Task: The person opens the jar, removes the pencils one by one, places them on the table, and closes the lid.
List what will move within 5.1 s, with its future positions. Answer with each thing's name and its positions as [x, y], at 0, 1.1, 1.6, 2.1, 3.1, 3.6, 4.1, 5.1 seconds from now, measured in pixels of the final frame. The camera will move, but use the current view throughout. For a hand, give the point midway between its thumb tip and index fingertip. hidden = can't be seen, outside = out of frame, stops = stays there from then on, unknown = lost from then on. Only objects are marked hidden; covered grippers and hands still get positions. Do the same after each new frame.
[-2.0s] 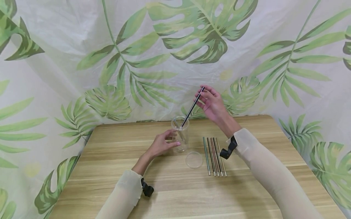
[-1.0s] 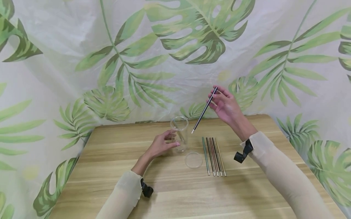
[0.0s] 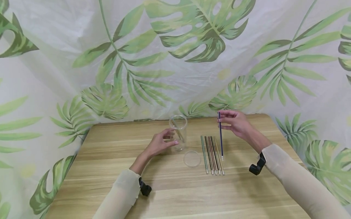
dark blue pencil: [220, 136] [226, 150] [224, 153] [223, 153] stops
right hand: [211, 116] [215, 133] [213, 135] [213, 136] [211, 138] [211, 137] [206, 128] [188, 116]

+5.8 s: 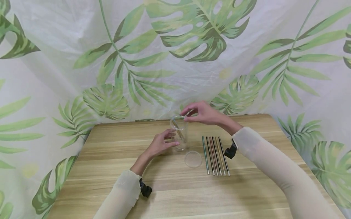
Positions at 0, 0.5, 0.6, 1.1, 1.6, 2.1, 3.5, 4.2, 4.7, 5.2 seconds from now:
yellow pencil: hidden hidden hidden hidden [180, 135] [179, 134] [178, 129] [179, 121] [183, 114] [186, 106]
right hand: [176, 118] [172, 123] [171, 123] [170, 125] [169, 126] [167, 126] [169, 118] [175, 105] [182, 96] [187, 90]

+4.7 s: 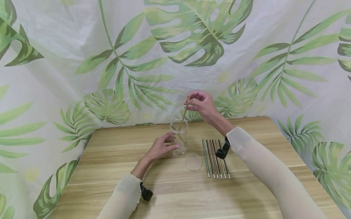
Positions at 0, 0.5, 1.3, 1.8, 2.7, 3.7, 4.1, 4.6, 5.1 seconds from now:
yellow pencil: [183, 118] [186, 110] [190, 107] [196, 109] [212, 124] [228, 144] [229, 150] [230, 153] [229, 155]
right hand: [181, 100] [186, 94] [192, 90] [196, 90] [205, 104] [216, 125] [219, 130] [218, 136] [218, 138]

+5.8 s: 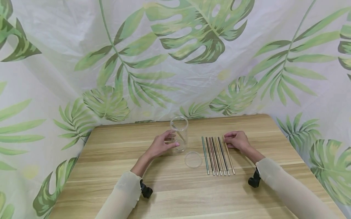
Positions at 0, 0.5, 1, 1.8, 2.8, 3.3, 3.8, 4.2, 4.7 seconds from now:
right hand: [217, 138] [216, 139] [216, 140] [216, 140] [212, 131] [203, 124] [193, 121] [184, 119] [175, 117]

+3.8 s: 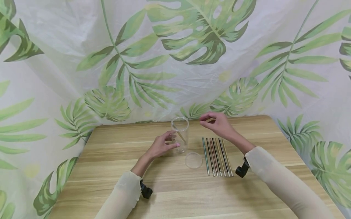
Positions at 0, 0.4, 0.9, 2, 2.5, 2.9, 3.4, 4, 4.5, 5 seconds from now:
yellow pencil: [182, 137] [182, 137] [182, 137] [182, 137] [181, 136] [181, 136] [181, 136] [180, 134] [181, 131] [182, 128]
right hand: [193, 121] [185, 119] [176, 118] [170, 126] [169, 127] [168, 127] [168, 127] [168, 123] [171, 118] [175, 114]

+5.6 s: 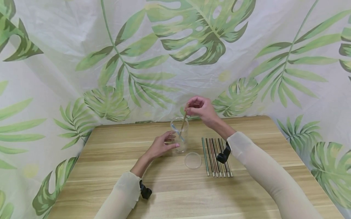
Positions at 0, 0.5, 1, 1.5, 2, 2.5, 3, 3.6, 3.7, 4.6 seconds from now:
yellow pencil: [183, 123] [188, 114] [192, 110] [201, 105] [211, 113] [218, 126] [225, 138] [232, 150] [233, 151] [231, 155]
right hand: [180, 108] [188, 100] [196, 95] [207, 91] [215, 96] [218, 108] [222, 119] [223, 130] [223, 131] [220, 137]

